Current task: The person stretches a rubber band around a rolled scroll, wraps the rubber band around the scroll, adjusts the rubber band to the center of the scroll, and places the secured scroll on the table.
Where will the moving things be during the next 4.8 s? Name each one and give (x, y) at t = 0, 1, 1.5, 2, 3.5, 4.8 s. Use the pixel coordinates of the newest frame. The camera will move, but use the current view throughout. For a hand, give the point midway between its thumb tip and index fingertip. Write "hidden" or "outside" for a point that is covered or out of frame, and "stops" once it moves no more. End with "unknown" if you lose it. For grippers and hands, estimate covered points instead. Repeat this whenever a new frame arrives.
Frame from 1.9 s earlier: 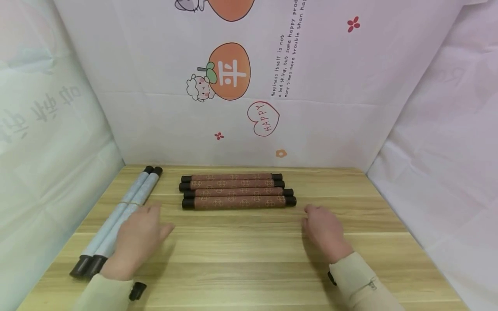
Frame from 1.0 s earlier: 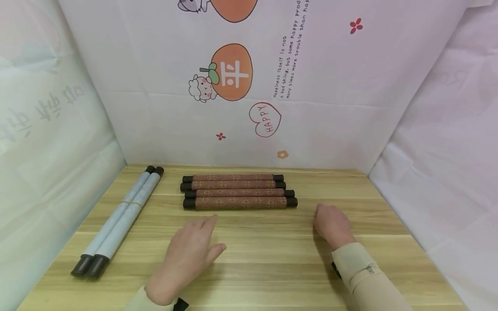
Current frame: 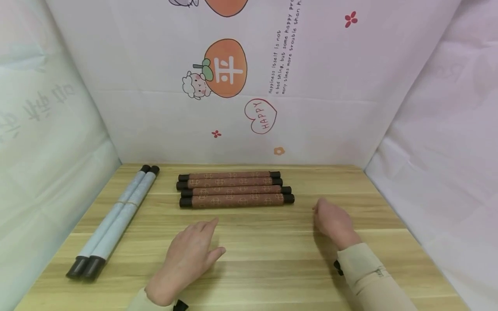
tan rubber band: hidden (283, 208) (253, 227) (250, 234) (250, 227) (249, 224)
left hand: (225, 234) (249, 226) (257, 222) (257, 233) (253, 226) (251, 221)
right hand: (322, 211) (286, 208) (261, 225) (256, 233) (260, 225) (258, 222)

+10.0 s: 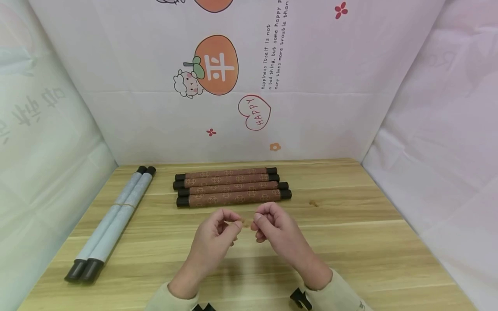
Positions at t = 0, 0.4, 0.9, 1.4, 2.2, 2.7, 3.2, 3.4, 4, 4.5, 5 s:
tan rubber band: (247, 223) (246, 214) (243, 220) (240, 226) (253, 231) (259, 226) (263, 216) (263, 215) (264, 220) stops
left hand: (245, 221) (234, 212) (227, 207) (250, 223) (254, 230) (264, 230) (253, 210) (250, 202) (246, 192) (243, 194) (242, 195)
right hand: (260, 215) (267, 211) (260, 215) (241, 230) (267, 216) (262, 215) (262, 212) (261, 213) (260, 218) stops

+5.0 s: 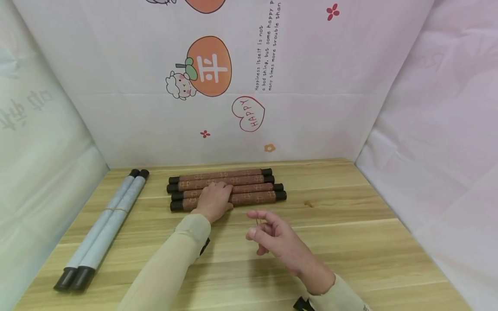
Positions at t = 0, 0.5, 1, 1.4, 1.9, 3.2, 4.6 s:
brown patterned rolled scroll: (229, 197) (227, 202) (224, 208) (223, 214) (222, 218) stops
left hand: (237, 197) (235, 202) (233, 207) (231, 213) (234, 216) (241, 219) (242, 214)

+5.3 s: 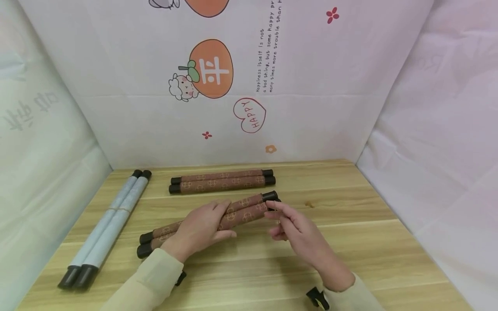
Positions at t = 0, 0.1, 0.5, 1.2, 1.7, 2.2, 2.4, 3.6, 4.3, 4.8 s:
brown patterned rolled scroll: (213, 223) (212, 223) (206, 229) (208, 232) (210, 234) (210, 241) (210, 237) (211, 244) (213, 245) (216, 250)
tan rubber band: (277, 218) (280, 219) (280, 212) (272, 225) (273, 232) (275, 236) (275, 235) (271, 241) (261, 240) (261, 243)
left hand: (238, 218) (237, 218) (230, 224) (235, 231) (241, 232) (254, 237) (256, 236) (258, 245) (255, 241) (260, 245)
right hand: (277, 207) (279, 208) (281, 210) (272, 223) (269, 231) (269, 234) (269, 233) (269, 241) (266, 241) (262, 243)

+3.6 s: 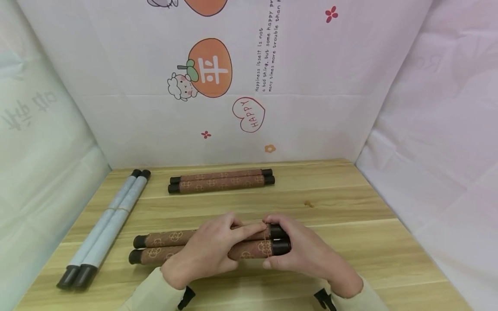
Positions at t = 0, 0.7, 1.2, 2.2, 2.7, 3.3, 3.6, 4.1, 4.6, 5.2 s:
brown patterned rolled scroll: (210, 244) (212, 245) (215, 249) (205, 243) (207, 240) (196, 232) (190, 229) (188, 223) (196, 220) (207, 221)
tan rubber band: (270, 240) (260, 239) (260, 242) (256, 227) (251, 227) (246, 229) (244, 227) (244, 218) (250, 218) (260, 220)
left hand: (257, 244) (254, 241) (259, 244) (248, 223) (248, 219) (237, 208) (229, 201) (226, 197) (230, 198) (242, 212)
right hand: (268, 241) (265, 241) (261, 242) (264, 245) (260, 258) (268, 278) (278, 281) (291, 264) (304, 237) (298, 216)

